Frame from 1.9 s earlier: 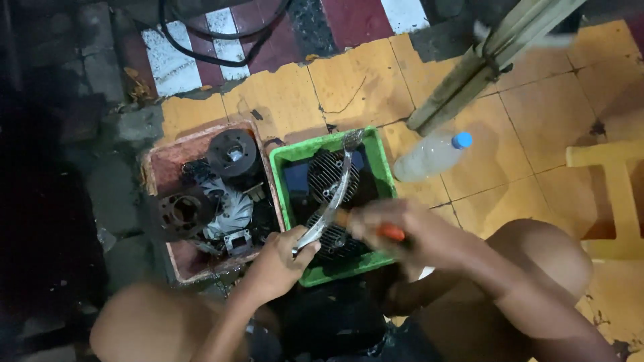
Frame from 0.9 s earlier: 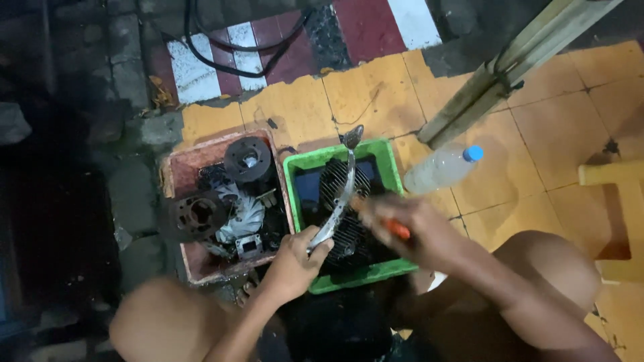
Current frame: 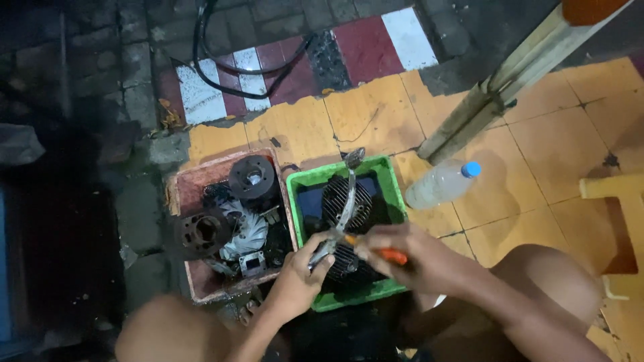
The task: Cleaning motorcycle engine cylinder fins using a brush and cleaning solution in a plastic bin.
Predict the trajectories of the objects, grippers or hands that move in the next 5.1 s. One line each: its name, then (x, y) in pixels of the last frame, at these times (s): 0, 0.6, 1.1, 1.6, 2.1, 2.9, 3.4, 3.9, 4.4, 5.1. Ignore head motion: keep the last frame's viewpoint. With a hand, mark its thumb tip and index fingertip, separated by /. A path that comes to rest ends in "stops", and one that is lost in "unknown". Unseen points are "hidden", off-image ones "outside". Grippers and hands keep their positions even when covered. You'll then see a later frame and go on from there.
curved metal kick-start lever: (348, 209) (339, 206) (341, 205) (344, 208) (334, 201) (349, 210) (355, 218) (355, 216) (349, 213) (347, 207)
paintbrush with orange handle: (365, 245) (368, 251) (358, 262) (367, 235) (371, 227) (369, 230) (366, 243) (360, 254) (363, 248) (368, 242)
left hand: (331, 256)/(340, 235) (325, 253)/(334, 231) (325, 252)/(329, 224) (328, 255)/(335, 227) (324, 250)/(333, 240) (331, 257)/(334, 245) (338, 266)/(338, 251) (340, 271)/(335, 249) (329, 266)/(331, 245) (331, 259)/(334, 243)
right hand: (369, 256)/(360, 257) (368, 260)/(356, 255) (371, 268)/(361, 275) (370, 248)/(367, 255) (366, 250)/(357, 247) (375, 243)/(367, 246) (370, 265)/(354, 264) (361, 278)/(352, 278) (374, 270)/(358, 267) (375, 250)/(351, 241)

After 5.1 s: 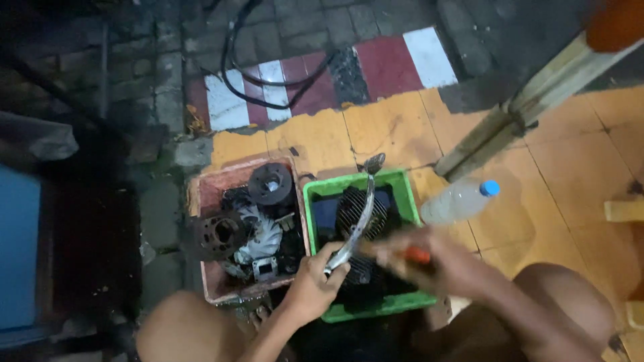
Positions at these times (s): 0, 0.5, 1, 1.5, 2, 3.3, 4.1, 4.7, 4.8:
curved metal kick-start lever: (364, 217) (365, 217) (365, 214) (370, 220) (375, 222) (357, 202) (354, 197) (350, 191) (351, 193)
paintbrush with orange handle: (385, 250) (395, 221) (390, 236) (383, 243) (442, 198) (446, 172) (456, 173) (449, 177) (456, 173)
left hand: (346, 266)/(349, 251) (348, 262)/(351, 249) (346, 263)/(350, 249) (349, 267)/(354, 248) (345, 273)/(352, 246) (334, 259)/(334, 233) (331, 254)/(329, 227) (325, 248)/(324, 225) (325, 249)/(324, 225)
right hand: (392, 259)/(369, 248) (398, 250)/(382, 234) (406, 253)/(384, 246) (393, 247)/(371, 230) (426, 197)/(421, 200) (445, 167)/(439, 167) (456, 168)/(445, 172) stops

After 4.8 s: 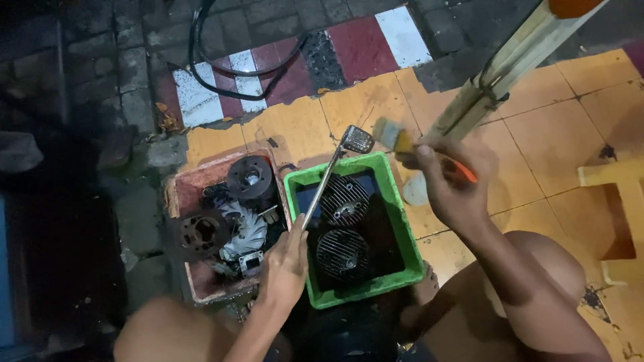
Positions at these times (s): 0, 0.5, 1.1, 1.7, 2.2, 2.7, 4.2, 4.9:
curved metal kick-start lever: (325, 180) (327, 179) (328, 180) (328, 184) (325, 185) (330, 199) (339, 217) (329, 218)
paintbrush with orange handle: (423, 151) (401, 161) (399, 156) (401, 157) (390, 159) (390, 158) (386, 166) (385, 158)
left hand: (304, 239)/(300, 216) (305, 239)/(303, 215) (303, 242)/(302, 217) (302, 243)/(301, 217) (303, 244)/(301, 218) (313, 243)/(315, 226) (314, 267)/(297, 285) (312, 274)/(302, 276)
right hand: (421, 148)/(414, 151) (398, 160)/(393, 161) (396, 150)/(386, 151) (403, 143)/(394, 151) (387, 156)/(378, 154) (388, 158)/(382, 157) (386, 177)/(378, 166) (384, 162)/(377, 154)

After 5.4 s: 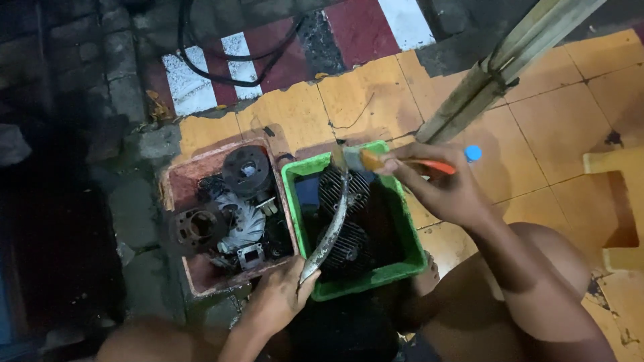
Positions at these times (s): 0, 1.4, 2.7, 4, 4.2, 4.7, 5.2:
paintbrush with orange handle: (390, 163) (393, 159) (395, 166) (393, 171) (387, 192) (394, 160) (393, 190)
right hand: (386, 170)/(377, 166) (390, 166)/(381, 164) (398, 169)/(389, 174) (392, 162)/(384, 169) (392, 174)/(381, 185) (392, 152)/(385, 157) (374, 199)/(357, 186)

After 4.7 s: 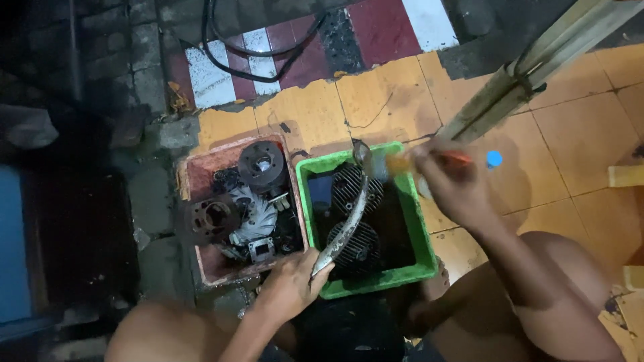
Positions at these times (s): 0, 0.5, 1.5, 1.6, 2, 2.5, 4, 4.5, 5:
curved metal kick-start lever: (355, 212) (360, 220) (350, 214) (345, 213) (335, 233) (333, 230) (305, 197) stops
paintbrush with orange handle: (415, 162) (418, 191) (412, 199) (415, 197) (395, 219) (403, 225) (361, 192) (362, 205) (349, 203)
left hand: (329, 269)/(318, 270) (335, 273)/(323, 275) (336, 260)/(320, 276) (336, 260)/(317, 275) (335, 282)/(323, 287) (326, 237)/(311, 263) (295, 212)/(303, 245) stops
right hand: (414, 153)/(405, 158) (391, 200)/(374, 186) (379, 200)/(375, 194) (382, 201)/(371, 195) (369, 214)/(347, 209) (355, 226)/(345, 218) (375, 177)/(376, 177) (377, 194)/(382, 197) (426, 199)/(447, 207)

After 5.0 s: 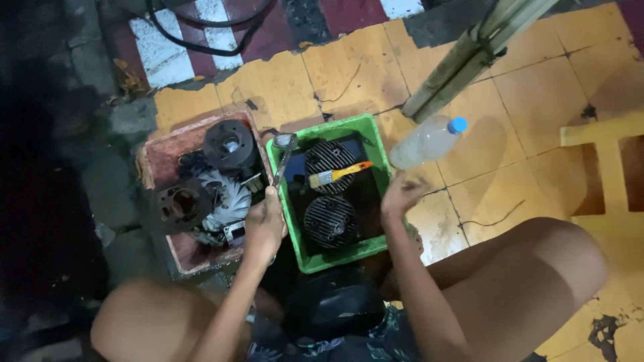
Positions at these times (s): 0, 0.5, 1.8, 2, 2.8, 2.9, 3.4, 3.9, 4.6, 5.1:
curved metal kick-start lever: (280, 173) (285, 178) (318, 190) (319, 193) (315, 194) (317, 192) (312, 187) (300, 193) (290, 188) (286, 186)
clear plastic bottle with blue cap: (426, 144) (454, 104) (471, 122) (466, 124) (440, 155) (450, 150) (453, 161) (434, 162) (442, 155) (444, 150)
left hand: (269, 192)/(281, 226) (272, 194)/(275, 230) (305, 216)/(295, 224) (310, 219)/(294, 230) (310, 213)/(296, 222) (310, 212)/(298, 220) (306, 207)/(301, 212) (289, 195)/(297, 227) (281, 187)/(291, 217) (278, 184)/(288, 215)
right hand: (399, 169)/(419, 176) (435, 114)/(482, 107) (421, 140)/(397, 132) (415, 142)/(395, 140) (404, 171)/(383, 168) (404, 171)/(384, 166) (411, 176)/(388, 163) (392, 177)/(375, 173) (407, 163)/(387, 141) (408, 153)/(397, 142)

